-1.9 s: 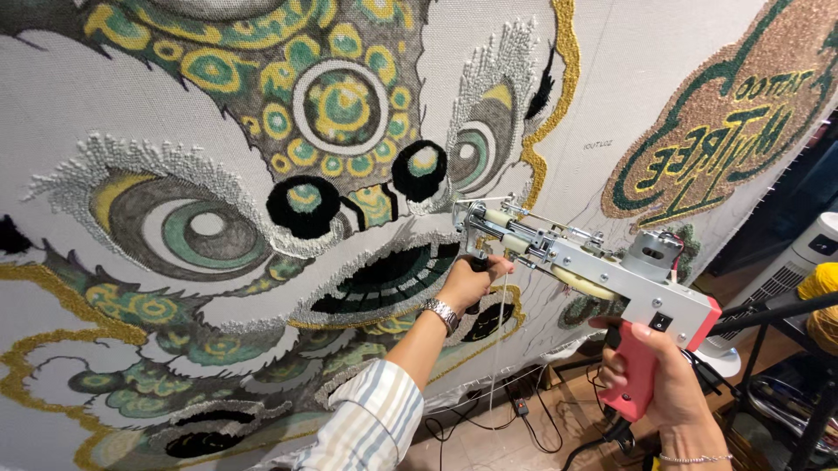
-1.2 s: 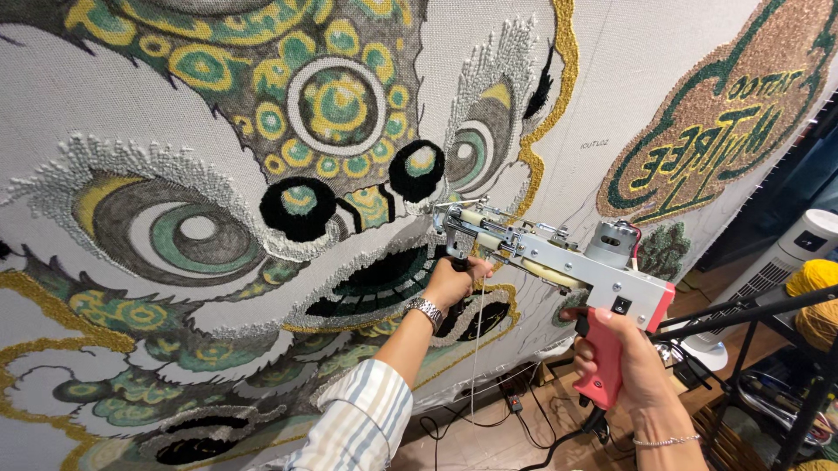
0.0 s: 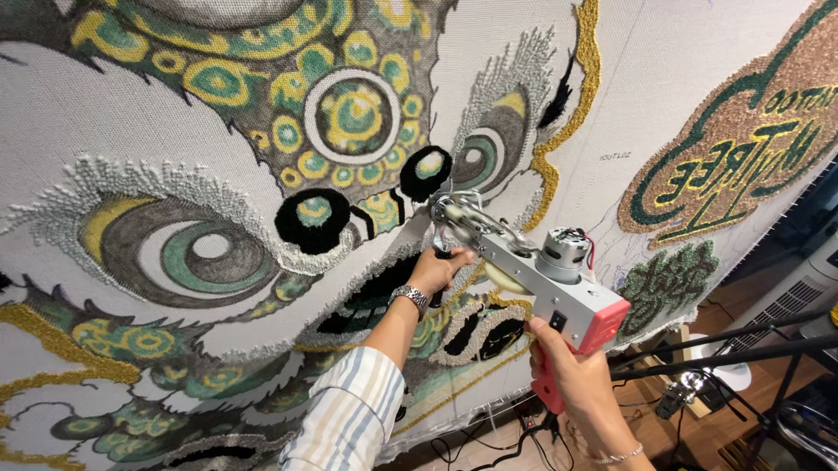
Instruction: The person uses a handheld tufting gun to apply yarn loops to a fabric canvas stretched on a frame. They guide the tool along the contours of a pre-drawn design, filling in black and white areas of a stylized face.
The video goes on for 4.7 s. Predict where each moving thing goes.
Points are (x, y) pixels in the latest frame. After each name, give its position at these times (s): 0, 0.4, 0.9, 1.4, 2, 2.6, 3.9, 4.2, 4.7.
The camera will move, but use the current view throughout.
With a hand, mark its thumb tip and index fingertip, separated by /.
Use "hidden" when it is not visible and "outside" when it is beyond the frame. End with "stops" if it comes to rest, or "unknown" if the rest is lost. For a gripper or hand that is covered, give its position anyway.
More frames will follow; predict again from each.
tufting gun with pink handle: (543, 279) (552, 281) (585, 286) (621, 302) (662, 308) (646, 307) (635, 314) (627, 314) (617, 308)
left hand: (472, 254)/(459, 260) (475, 256)/(460, 262) (495, 269)/(487, 269) (511, 280)/(512, 274) (450, 229)/(436, 231) (447, 237)/(437, 240) (447, 247)/(444, 252) (464, 269)/(459, 255) (509, 292)/(502, 287)
right hand: (535, 323)/(535, 333) (543, 326)/(546, 331) (598, 336)/(574, 334) (646, 355)/(612, 350) (683, 364)/(631, 356) (671, 365)/(624, 357) (657, 368)/(613, 366) (652, 365)/(621, 375) (642, 363)/(603, 356)

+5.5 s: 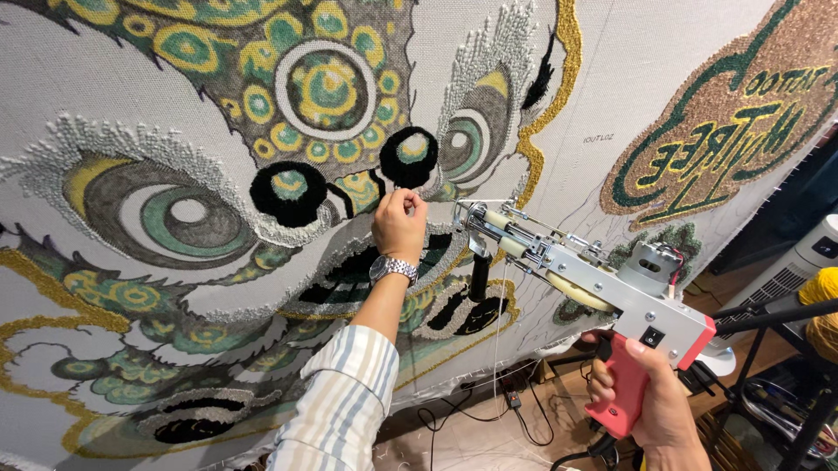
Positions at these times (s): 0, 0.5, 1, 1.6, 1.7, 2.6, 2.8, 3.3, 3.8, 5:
tufting gun with pink handle: (615, 292) (614, 295) (605, 298) (602, 290) (602, 290) (590, 280) (588, 277) (571, 271) (533, 268) (514, 270)
left hand: (416, 197)/(413, 201) (426, 212)/(420, 213) (422, 205)/(418, 212) (495, 275)/(489, 257) (494, 274)/(493, 265) (486, 279)/(481, 282) (487, 274)/(480, 281) (483, 261)/(481, 262) (474, 252)/(473, 258) (463, 237)/(459, 244)
right hand: (633, 346)/(601, 347) (633, 347)/(608, 337) (623, 349)/(587, 347) (622, 341)/(575, 339) (622, 340)/(576, 338) (608, 326)/(565, 328) (604, 323)/(562, 325) (573, 312)/(553, 310) (536, 318)/(543, 297) (515, 320)/(525, 293)

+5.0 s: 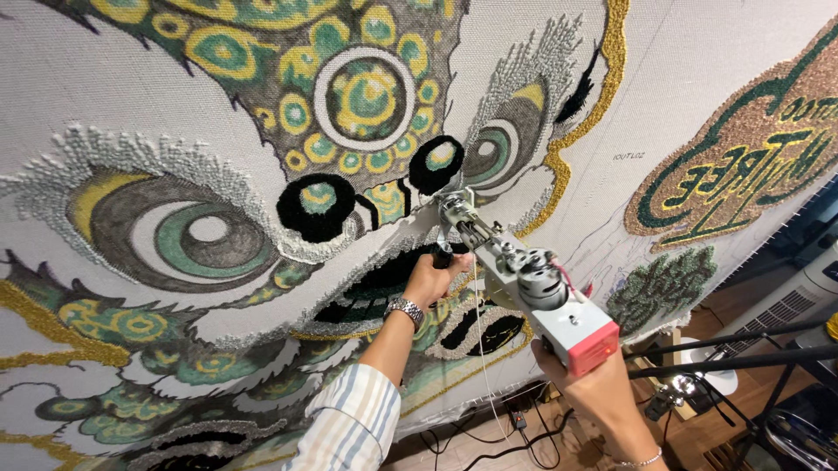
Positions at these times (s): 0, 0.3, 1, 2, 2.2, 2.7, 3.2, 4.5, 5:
tufting gun with pink handle: (533, 290) (545, 281) (546, 281) (555, 279) (560, 282) (612, 293) (635, 302) (615, 292) (590, 290)
left hand: (476, 254)/(470, 260) (470, 249)/(471, 255) (470, 245)/(470, 255) (474, 242)/(473, 256) (476, 244)/(474, 260) (504, 270)/(508, 271) (518, 281)/(515, 285) (506, 281)/(504, 286) (494, 273)/(491, 278)
right hand: (540, 346)/(550, 317) (541, 334)/(545, 334) (545, 330)/(548, 336) (552, 329)/(552, 335) (557, 330)/(556, 334) (626, 346)/(610, 329) (660, 360)/(631, 334) (633, 344)/(612, 333) (596, 342)/(584, 337)

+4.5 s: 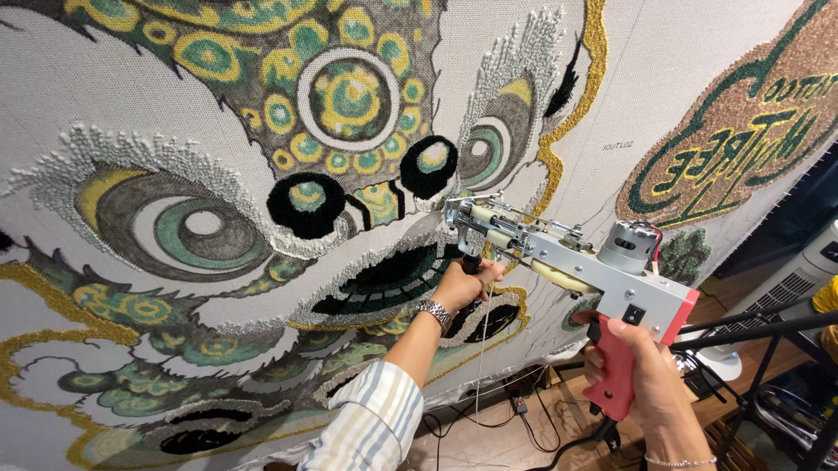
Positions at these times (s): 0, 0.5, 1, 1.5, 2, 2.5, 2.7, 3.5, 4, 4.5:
tufting gun with pink handle: (604, 275) (579, 273) (539, 263) (544, 269) (539, 265) (547, 261) (555, 268) (639, 286) (616, 279) (611, 275)
left hand: (500, 267)/(499, 273) (488, 260)/(486, 265) (466, 243)/(463, 249) (468, 256)/(461, 264) (465, 246)/(467, 239) (469, 237)/(472, 234) (477, 242)/(475, 233) (513, 270)/(518, 270) (504, 268)/(509, 268) (502, 269)/(507, 271)
right hand: (617, 323)/(599, 314) (581, 321)/(571, 317) (532, 309)/(535, 312) (538, 312)/(533, 312) (533, 311)/(534, 314) (541, 307)/(540, 311) (550, 312)/(547, 311) (658, 338)/(624, 329) (635, 330)/(611, 332) (629, 323)/(601, 321)

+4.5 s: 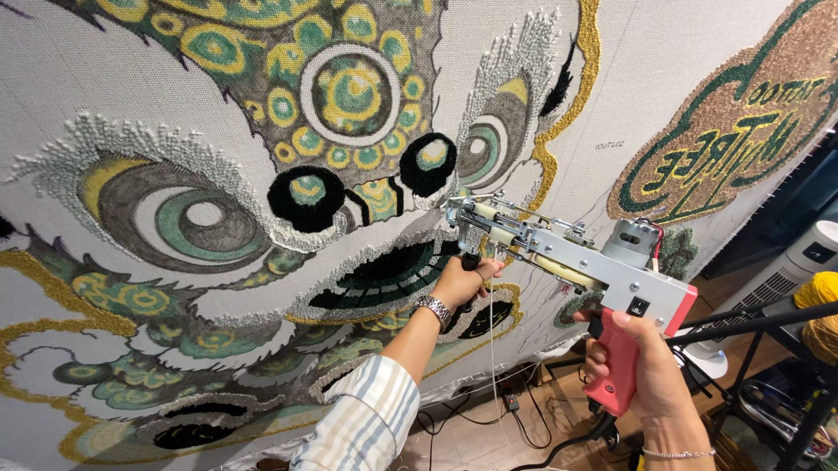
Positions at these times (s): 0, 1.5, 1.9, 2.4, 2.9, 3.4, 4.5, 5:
tufting gun with pink handle: (604, 270) (529, 255) (529, 254) (531, 253) (543, 257) (514, 263) (542, 254) (624, 268)
left hand: (496, 265)/(501, 267) (457, 226)/(458, 234) (459, 222)/(462, 230) (460, 224)/(460, 233) (469, 234)/(469, 235) (462, 232)/(457, 242) (471, 223)/(467, 224) (512, 251)/(513, 256)
right hand: (621, 315)/(594, 315) (523, 297)/(525, 306) (522, 298)/(525, 305) (527, 301)/(530, 307) (541, 306)/(539, 307) (511, 316)/(531, 297) (536, 306)/(537, 314) (639, 320)/(609, 309)

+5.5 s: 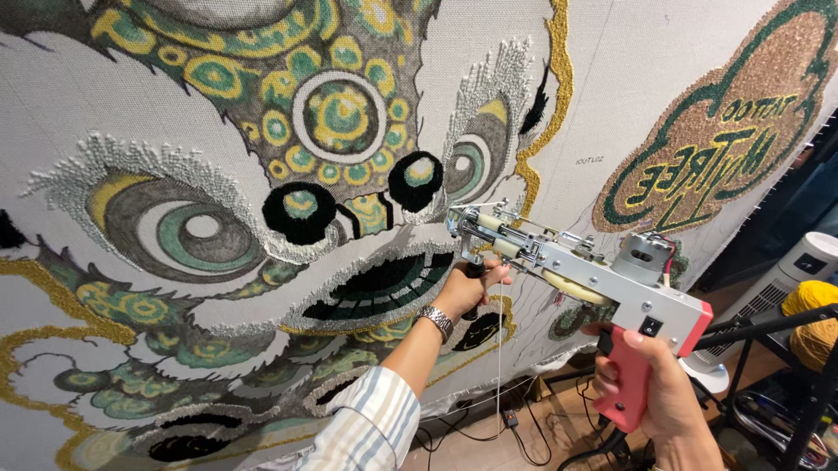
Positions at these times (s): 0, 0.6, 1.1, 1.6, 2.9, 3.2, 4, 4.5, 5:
tufting gun with pink handle: (613, 285) (592, 279) (584, 278) (558, 267) (523, 269) (530, 259) (586, 265) (643, 276) (485, 297)
left hand: (505, 269)/(504, 273) (494, 278)/(493, 284) (492, 278)/(490, 284) (480, 261)/(479, 265) (455, 242)/(455, 247) (458, 233)/(459, 239) (492, 254)/(488, 247) (513, 264)/(517, 266) (404, 324)/(418, 325)
right hand: (632, 332)/(602, 334) (607, 327)/(584, 331) (597, 320)/(566, 326) (556, 309)/(544, 313) (515, 308)/(516, 315) (519, 299)/(517, 307) (596, 311)/(578, 310) (670, 326)/(616, 326) (571, 233)/(528, 246)

